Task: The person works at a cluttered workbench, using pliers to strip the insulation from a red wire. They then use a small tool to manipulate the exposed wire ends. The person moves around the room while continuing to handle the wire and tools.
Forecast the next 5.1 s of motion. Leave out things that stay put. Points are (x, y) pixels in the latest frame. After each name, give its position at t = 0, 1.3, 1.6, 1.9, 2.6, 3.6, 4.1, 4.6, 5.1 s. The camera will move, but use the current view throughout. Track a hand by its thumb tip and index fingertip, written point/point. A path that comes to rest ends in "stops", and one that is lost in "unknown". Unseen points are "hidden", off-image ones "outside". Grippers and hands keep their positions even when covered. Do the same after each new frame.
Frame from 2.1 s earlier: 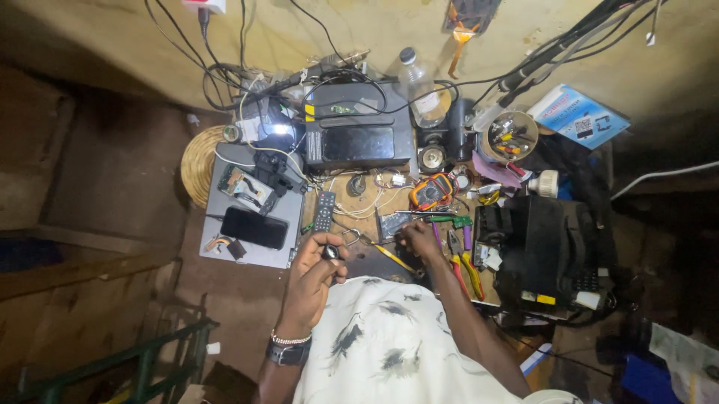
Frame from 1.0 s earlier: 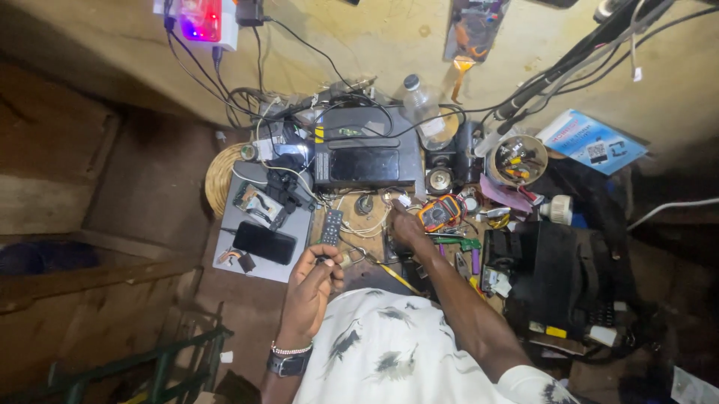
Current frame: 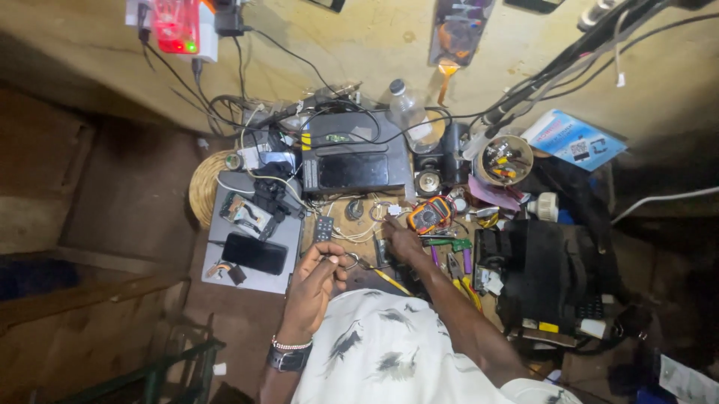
small black and red connector: (327, 258) (339, 264) (340, 266) (345, 264) (343, 265) (341, 262) (325, 266) (353, 264) (351, 262)
small component with yellow and blue wires: (392, 210) (364, 245) (365, 246) (364, 248) (367, 245) (365, 252) (380, 211) stops
left hand: (337, 256)/(340, 253) (358, 264)/(365, 251) (359, 260)/(365, 259) (364, 260)/(371, 259) (360, 259)/(367, 264) (359, 256)/(368, 250) (319, 243)/(337, 241) (355, 260)/(360, 265) (350, 262)/(351, 266)
right hand: (388, 241)/(383, 224) (363, 251)/(352, 250) (368, 248)/(358, 248) (364, 248)/(357, 244) (372, 236)/(363, 240) (362, 254)/(364, 258) (388, 213)/(391, 216) (367, 256)/(363, 261) (365, 262)/(358, 246)

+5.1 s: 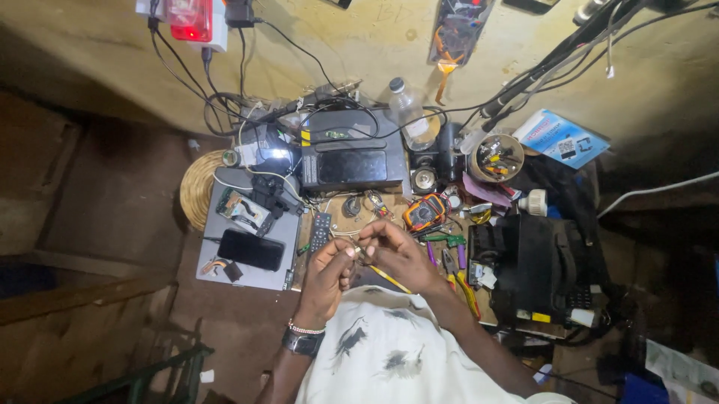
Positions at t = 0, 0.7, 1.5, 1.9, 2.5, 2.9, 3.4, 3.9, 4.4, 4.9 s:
small black and red connector: (355, 250) (377, 252) (364, 263) (358, 269) (350, 296) (351, 311) (349, 320) (352, 320) (354, 317) (350, 312)
left hand: (355, 250)/(355, 254) (361, 252)/(364, 256) (364, 253)/(367, 261) (354, 266)/(357, 271) (355, 299)/(353, 300) (359, 313)/(355, 307) (353, 324)/(352, 324) (359, 327)/(359, 322) (365, 323)/(362, 315) (359, 319)/(359, 306)
right hand: (369, 250)/(362, 235) (377, 260)/(376, 241) (361, 253)/(358, 247) (360, 262)/(356, 258) (362, 297)/(364, 286) (360, 309)/(355, 307) (366, 310)/(359, 311) (372, 313)/(367, 305) (368, 318)/(363, 317) (363, 313)/(358, 308)

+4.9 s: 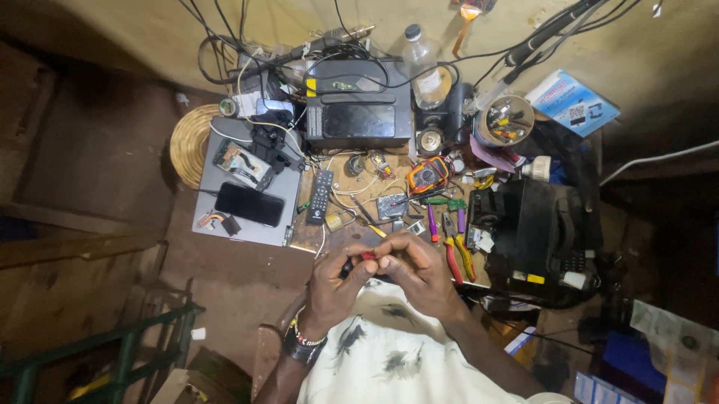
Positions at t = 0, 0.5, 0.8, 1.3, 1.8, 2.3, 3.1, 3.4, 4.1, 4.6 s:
small black and red connector: (366, 257) (361, 256) (360, 256) (362, 250) (364, 247) (357, 244) (356, 240) (357, 242) (362, 239) (363, 241)
left hand: (376, 264)/(374, 252) (367, 262)/(369, 253) (370, 264)/(372, 254) (372, 256)/(374, 248) (373, 253)/(375, 243) (361, 249)/(364, 241) (358, 245)/(365, 241) (359, 247)/(365, 241) (365, 244)/(371, 242) (365, 246)/(374, 243)
right hand: (381, 258)/(374, 253) (374, 256)/(374, 246) (372, 253)/(373, 246) (373, 245)/(371, 241) (374, 242)/(374, 239) (372, 239)/(377, 240) (369, 238)/(372, 232) (369, 239)/(374, 237) (374, 237)/(375, 233) (375, 239)/(377, 235)

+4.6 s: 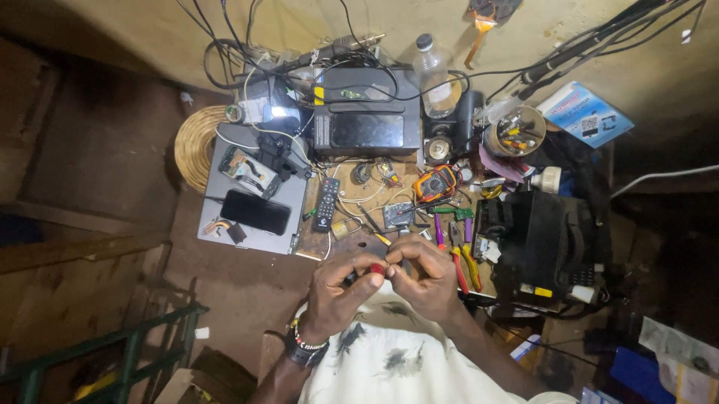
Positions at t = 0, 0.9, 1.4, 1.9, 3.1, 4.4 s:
left hand: (379, 276)/(387, 271) (385, 283)/(389, 273) (386, 287)/(386, 280) (382, 290)/(376, 285) stops
right hand: (389, 267)/(390, 261) (390, 270)/(395, 269) (395, 271)/(396, 276) (395, 279)/(397, 285) (385, 285)/(391, 283) (394, 285)/(389, 283)

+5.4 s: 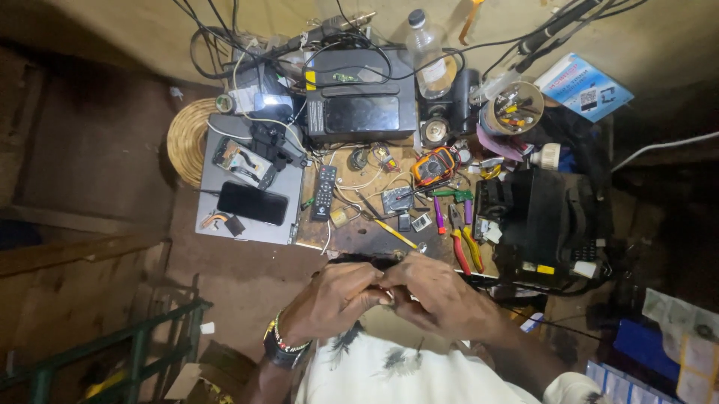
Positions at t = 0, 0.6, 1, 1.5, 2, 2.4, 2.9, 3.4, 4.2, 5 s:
right hand: (391, 298)/(382, 284) (399, 294)/(392, 284) (394, 293)/(387, 293) (389, 286)/(393, 282) (396, 290)/(389, 287) (388, 293)/(384, 283) (391, 290)/(386, 281) (397, 298)/(394, 287) (404, 293)/(396, 281) (388, 283)/(389, 276)

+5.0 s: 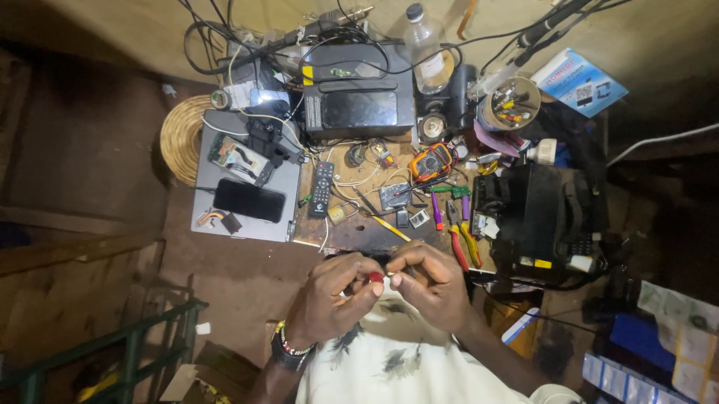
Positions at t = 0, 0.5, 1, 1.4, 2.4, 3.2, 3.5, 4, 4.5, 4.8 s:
small black and red connector: (374, 277) (390, 284) (392, 302) (392, 305) (359, 291) (364, 293) (359, 289) (363, 286) (356, 292) (347, 294)
left hand: (380, 284)/(378, 283) (398, 289)/(395, 291) (397, 307)/(399, 303) (398, 311)/(402, 310) (361, 296)/(369, 288) (363, 298)/(366, 298) (359, 296)/(366, 290) (365, 292)/(371, 287) (357, 299)/(366, 293) (346, 301)/(357, 295)
right hand: (392, 277)/(393, 270) (407, 283)/(403, 282) (409, 302)/(410, 296) (406, 306)/(405, 302) (373, 291)/(378, 286) (381, 286)/(381, 290) (369, 289)/(376, 284) (377, 289)/(385, 279) (370, 297)/(371, 289) (360, 302)/(362, 292)

